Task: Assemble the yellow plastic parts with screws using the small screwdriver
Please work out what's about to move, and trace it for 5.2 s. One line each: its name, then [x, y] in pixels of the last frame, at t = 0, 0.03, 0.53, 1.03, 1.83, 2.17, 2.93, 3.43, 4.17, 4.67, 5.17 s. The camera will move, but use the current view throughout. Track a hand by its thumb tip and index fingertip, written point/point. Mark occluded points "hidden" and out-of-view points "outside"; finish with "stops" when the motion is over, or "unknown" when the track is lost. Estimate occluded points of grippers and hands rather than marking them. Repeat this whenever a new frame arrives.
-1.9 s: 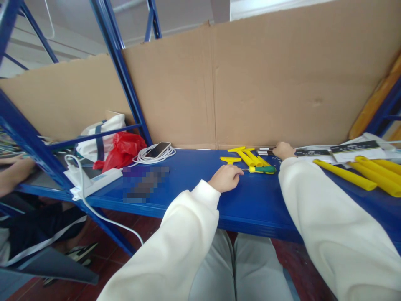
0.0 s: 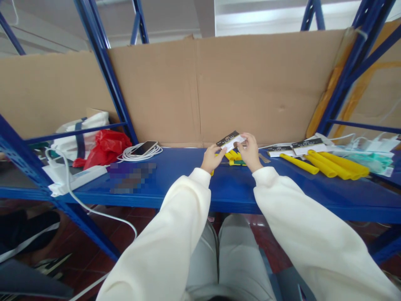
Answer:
black and white card sleeve: [230, 141] [230, 142] [226, 143] [228, 146] [232, 144] [232, 143] [226, 144] [221, 144] [218, 147] [225, 140] [224, 139]
assembled yellow scraper: [212, 171] [212, 171] [212, 171] [212, 171] [212, 161] [209, 158] [198, 147] [198, 143] [205, 139] [226, 160] [231, 162]
left hand: [224, 149]/[226, 150] [226, 150]/[227, 150] [224, 149]/[219, 152] [222, 151]/[221, 154] [214, 166]/[213, 156] [213, 159]/[210, 151] [198, 139]/[196, 136] [195, 135]/[193, 134] [212, 133]/[204, 133] [219, 124]/[225, 132] unknown
right hand: [238, 143]/[237, 136] [237, 143]/[237, 136] [232, 146]/[236, 141] [228, 148]/[238, 147] [237, 145]/[242, 146] [236, 145]/[242, 147] [229, 145]/[236, 147] [226, 145]/[232, 147] [224, 149]/[233, 153] [229, 141]/[239, 147] [230, 140]/[237, 142]

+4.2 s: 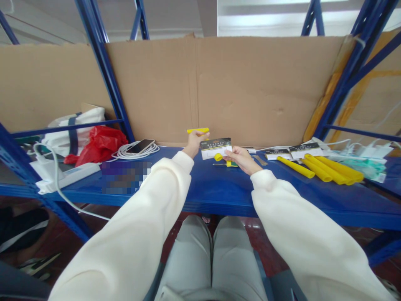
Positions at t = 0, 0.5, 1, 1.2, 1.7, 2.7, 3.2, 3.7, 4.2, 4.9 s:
black and white card sleeve: [216, 148] [223, 141] [222, 140] [216, 145] [206, 150] [272, 138] [280, 146] [288, 154] stops
assembled yellow scraper: [204, 139] [224, 161] [228, 163] [228, 167] [213, 161] [281, 145] [289, 155] [299, 167] stops
left hand: [211, 133]/[203, 133] [217, 125]/[224, 133] unknown
right hand: [222, 149]/[231, 154] [227, 142]/[237, 148] [228, 141]/[236, 143] [225, 144]/[230, 145] [212, 162]/[210, 155] [283, 148]/[273, 148] unknown

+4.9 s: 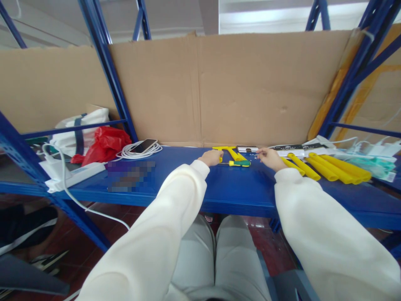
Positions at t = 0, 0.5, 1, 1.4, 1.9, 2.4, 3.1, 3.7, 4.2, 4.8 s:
yellow T-shaped scraper handle: [220, 154] [212, 156] [203, 159] [198, 162] [195, 162] [198, 159] [206, 164] stops
thin metal blade: [263, 159] [263, 159] [263, 159] [262, 158] [262, 158] [261, 157] [222, 152] [228, 158] stops
right hand: [259, 154]/[254, 153] [260, 155]/[254, 154] [266, 156]/[261, 155] [264, 159]/[265, 162] [262, 159]/[266, 163] [264, 157]/[264, 155] [231, 151]/[227, 152] [231, 161]/[234, 161] [229, 163]/[234, 162] [229, 160]/[237, 160]

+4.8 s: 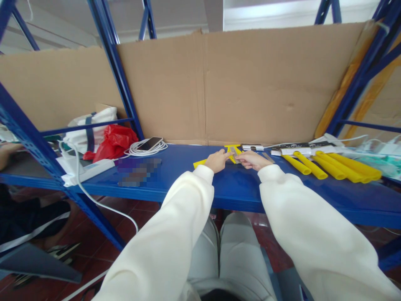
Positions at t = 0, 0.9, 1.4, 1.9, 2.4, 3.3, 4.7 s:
small yellow clamp plate: hidden hidden hidden [246, 155] [247, 156] [249, 152] [243, 147]
right hand: [233, 158]/[241, 158] [233, 158]/[241, 158] [236, 158]/[243, 157] [251, 158]/[249, 159] [249, 158]/[250, 159] [255, 153]/[253, 153] [233, 154]/[238, 153]

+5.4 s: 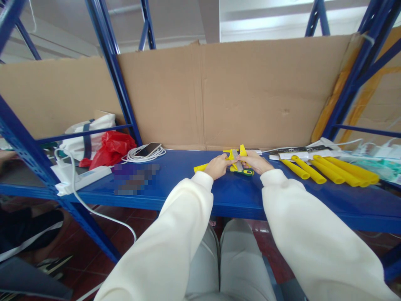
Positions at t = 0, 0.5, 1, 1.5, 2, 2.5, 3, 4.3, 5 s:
thin metal blade: [237, 163] [235, 157] [234, 154] [233, 157] [233, 158] [233, 157] [234, 158] hidden hidden
small yellow clamp plate: [243, 151] [241, 153] [242, 152] [244, 153] [245, 153] [239, 156] [241, 154] [234, 161] [234, 162]
right hand: [232, 158]/[238, 158] [233, 163]/[237, 162] [233, 160]/[239, 161] [241, 157]/[238, 153] [239, 154]/[242, 154] [233, 156]/[238, 158] [236, 153]/[239, 156] [232, 157]/[234, 156] [232, 157]/[235, 156]

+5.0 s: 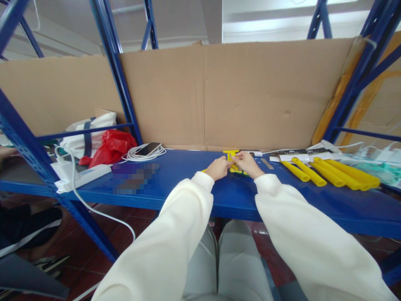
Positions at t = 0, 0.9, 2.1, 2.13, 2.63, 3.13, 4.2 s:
right hand: [232, 158]/[235, 157] [232, 158]/[230, 159] [235, 158]/[234, 157] [235, 158]/[234, 157] [234, 158]/[238, 157] [251, 154]/[248, 152] [253, 162]/[252, 164]

